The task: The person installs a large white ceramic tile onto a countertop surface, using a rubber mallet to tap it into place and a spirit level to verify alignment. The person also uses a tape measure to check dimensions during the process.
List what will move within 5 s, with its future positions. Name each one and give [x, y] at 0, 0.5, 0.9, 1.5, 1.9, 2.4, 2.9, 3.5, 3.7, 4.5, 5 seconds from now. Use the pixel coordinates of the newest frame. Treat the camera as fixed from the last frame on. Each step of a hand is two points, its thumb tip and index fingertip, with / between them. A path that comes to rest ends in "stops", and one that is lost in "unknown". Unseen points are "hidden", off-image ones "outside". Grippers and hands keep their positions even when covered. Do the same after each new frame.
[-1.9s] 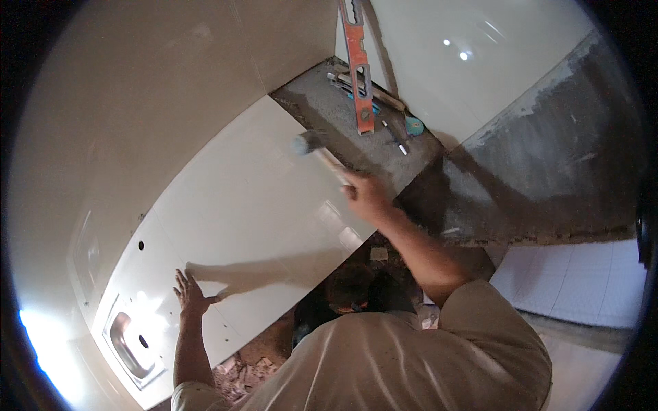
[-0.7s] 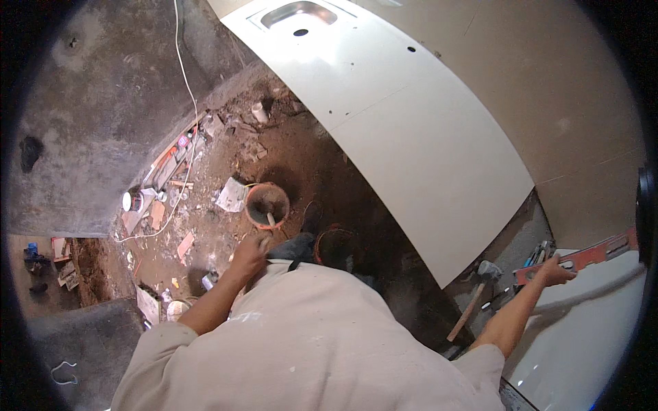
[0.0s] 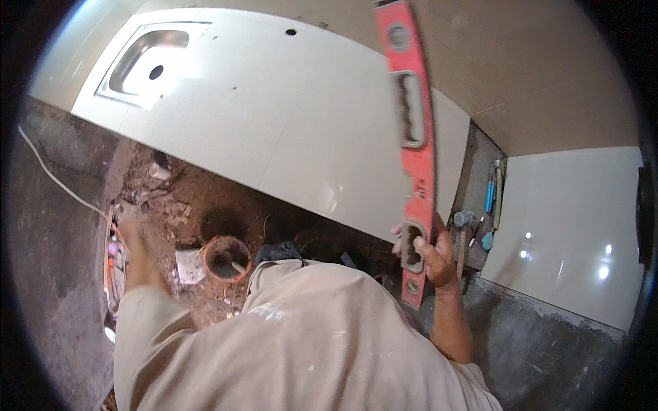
orange and gray spirit level: [416, 164] [284, 151] [382, 130] [318, 171] [275, 180] [273, 175] [278, 178] [278, 178] [278, 178] [278, 178] [273, 175]
left hand: [159, 178]/[149, 163] [278, 158]/[294, 130] [345, 183]/[322, 159] [280, 195]/[255, 181] [257, 252]/[243, 250] [253, 284]/[250, 289] [254, 284]/[257, 290] [250, 276]/[252, 278] [247, 277]/[250, 280] [189, 197]/[189, 196] [179, 134]/[178, 134]
right hand: [418, 237]/[414, 209] [356, 218]/[355, 165] [393, 172]/[397, 155] [355, 194]/[354, 176] [309, 196]/[307, 179] [303, 194]/[302, 174] [322, 257]/[332, 256] [324, 273]/[335, 275] [321, 273]/[332, 276] [355, 259]/[361, 252] [373, 228]/[379, 212]

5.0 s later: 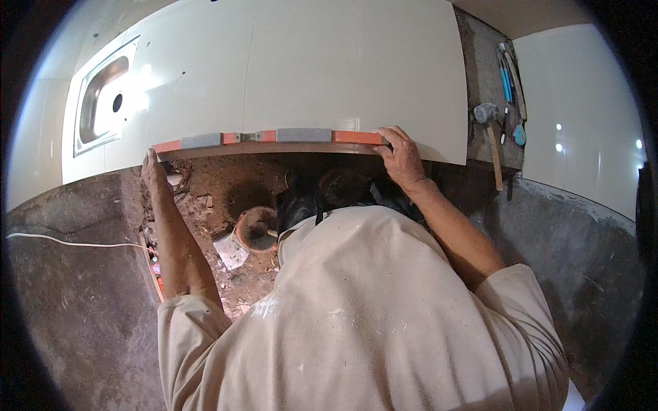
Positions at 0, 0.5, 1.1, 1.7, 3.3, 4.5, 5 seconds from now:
orange and gray spirit level: [249, 138] [359, 139] [354, 140] [355, 141] [254, 139] [261, 140] [262, 140]
left hand: [151, 149]/[152, 149] [226, 147]/[224, 145] [209, 153]/[216, 148] [208, 153]/[215, 146] [150, 158]/[149, 156] [150, 160]/[150, 160] [146, 165]/[150, 162]
right hand: [380, 148]/[379, 129] [460, 152]/[464, 137] [454, 156]/[465, 131] [457, 158]/[465, 131] [377, 144]/[375, 119] [386, 146]/[380, 127] [389, 145]/[379, 127]

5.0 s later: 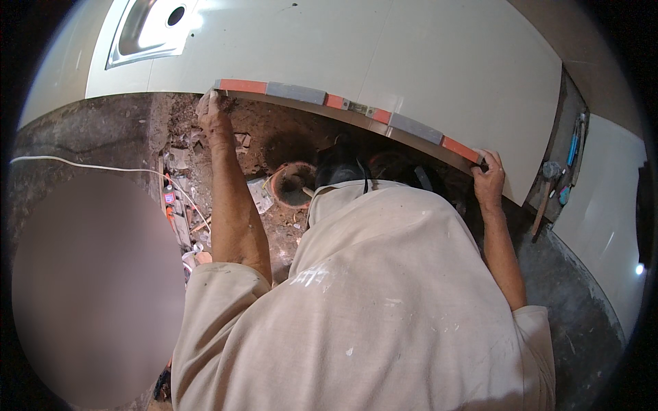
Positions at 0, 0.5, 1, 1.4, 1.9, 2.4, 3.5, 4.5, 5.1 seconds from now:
rubber mallet with wooden handle: [546, 194] [546, 194] [546, 194] [546, 194] [546, 194] [546, 194] [558, 128] [547, 94] [561, 107]
orange and gray spirit level: [358, 108] [357, 107] [358, 107] [357, 107] [327, 82] stops
left hand: [213, 91]/[216, 88] [217, 82]/[219, 81] [218, 83]/[218, 82] [218, 82]/[219, 81] [191, 70]/[201, 73] [242, 165]/[240, 169] [468, 109]/[482, 69] [476, 116]/[487, 71] [471, 112]/[484, 69]
right hand: [478, 167]/[477, 148] [478, 168]/[477, 148] [479, 168]/[477, 148] [479, 168]/[477, 149] [445, 149]/[444, 135] [528, 191]/[538, 190] [548, 152]/[554, 139] [540, 117]/[545, 103] [550, 129]/[556, 117]

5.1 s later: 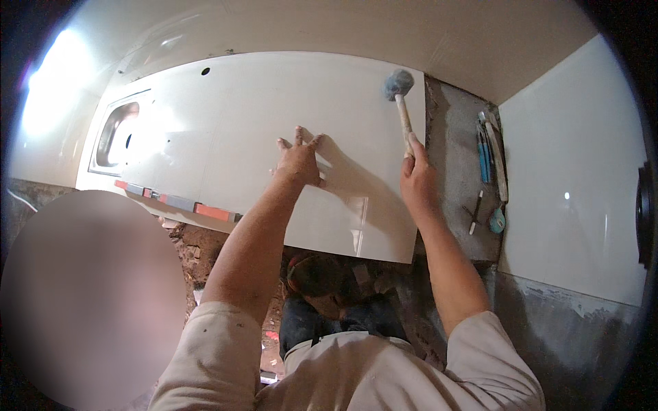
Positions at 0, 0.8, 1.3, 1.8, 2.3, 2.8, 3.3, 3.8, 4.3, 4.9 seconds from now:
rubber mallet with wooden handle: [404, 118] [402, 226] [378, 235] [363, 258] [355, 252] [417, 139] [391, 118] [355, 131] [270, 118] [289, 142]
left hand: [320, 186]/[323, 137] [319, 178]/[328, 135] [320, 176]/[326, 135] [322, 177]/[325, 133] [318, 176]/[327, 136] [314, 185]/[322, 136] [318, 184]/[323, 137] [314, 176]/[296, 133] [262, 170]/[230, 140] [201, 186]/[200, 193]
right hand: [408, 154]/[413, 134] [414, 272]/[416, 252] [406, 276]/[407, 258] [393, 287]/[387, 271] [389, 287]/[383, 269] [418, 191]/[424, 169] [394, 166]/[398, 143] [380, 170]/[380, 148] [314, 154]/[314, 134] [326, 172]/[333, 161]

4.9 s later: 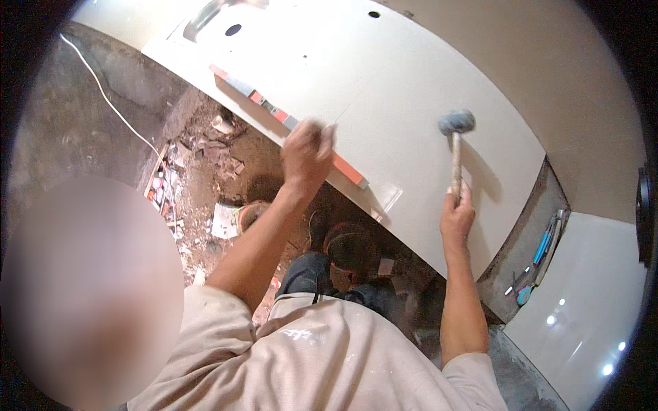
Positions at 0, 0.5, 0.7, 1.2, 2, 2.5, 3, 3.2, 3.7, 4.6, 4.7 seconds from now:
rubber mallet with wooden handle: [456, 154] [465, 166] [469, 169] [469, 172] [467, 160] [489, 189] [533, 218] [527, 246] [520, 250] stops
orange and gray spirit level: [268, 106] [268, 106] [268, 106] [268, 106] [268, 106] [268, 106] [268, 106] [268, 106] [266, 108] [313, 157] [312, 156]
left hand: [335, 129]/[326, 135] [312, 161]/[310, 170] [310, 158]/[310, 169] [377, 70]/[380, 64] [379, 73]/[398, 50] [347, 111]/[368, 73] [357, 122]/[363, 103] [273, 214]/[267, 218] [298, 305]/[300, 307] [282, 285]/[279, 285] [280, 287]/[277, 286]
right hand: [452, 188]/[459, 180] [453, 194]/[453, 202] [454, 195]/[458, 202] [450, 200]/[460, 202] [449, 194]/[462, 187] [465, 223]/[485, 213] [515, 231]/[514, 235] [515, 243]/[524, 245] [357, 187]/[364, 169] [414, 237]/[417, 223] [414, 237]/[417, 223]

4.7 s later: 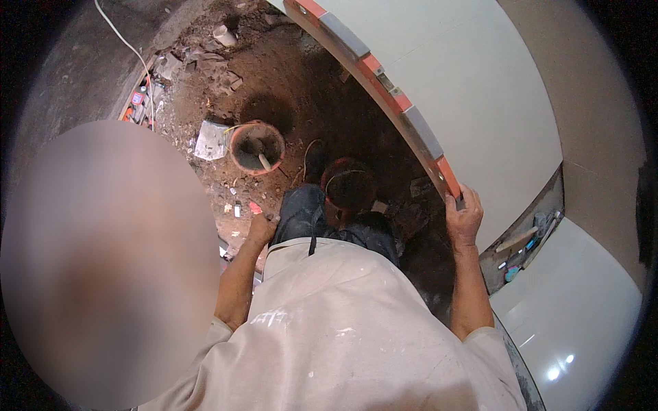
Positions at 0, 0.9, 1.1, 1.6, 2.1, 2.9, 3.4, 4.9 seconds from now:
orange and gray spirit level: [386, 82] [387, 79] [385, 80] [386, 80] [386, 80] [385, 80] [385, 88] [460, 185]
left hand: [279, 220]/[273, 218] [265, 208]/[262, 205] [263, 203]/[260, 202] [262, 198]/[261, 196] [264, 196]/[262, 194] [280, 102]/[280, 86] [296, 22]/[312, 11] [280, 202]/[280, 186]
right hand: [451, 196]/[458, 184] [445, 207]/[469, 188] [446, 210]/[468, 188] [447, 210]/[468, 188] [447, 210]/[468, 186] [447, 210]/[469, 188] [449, 212]/[458, 198] [466, 257]/[485, 253]

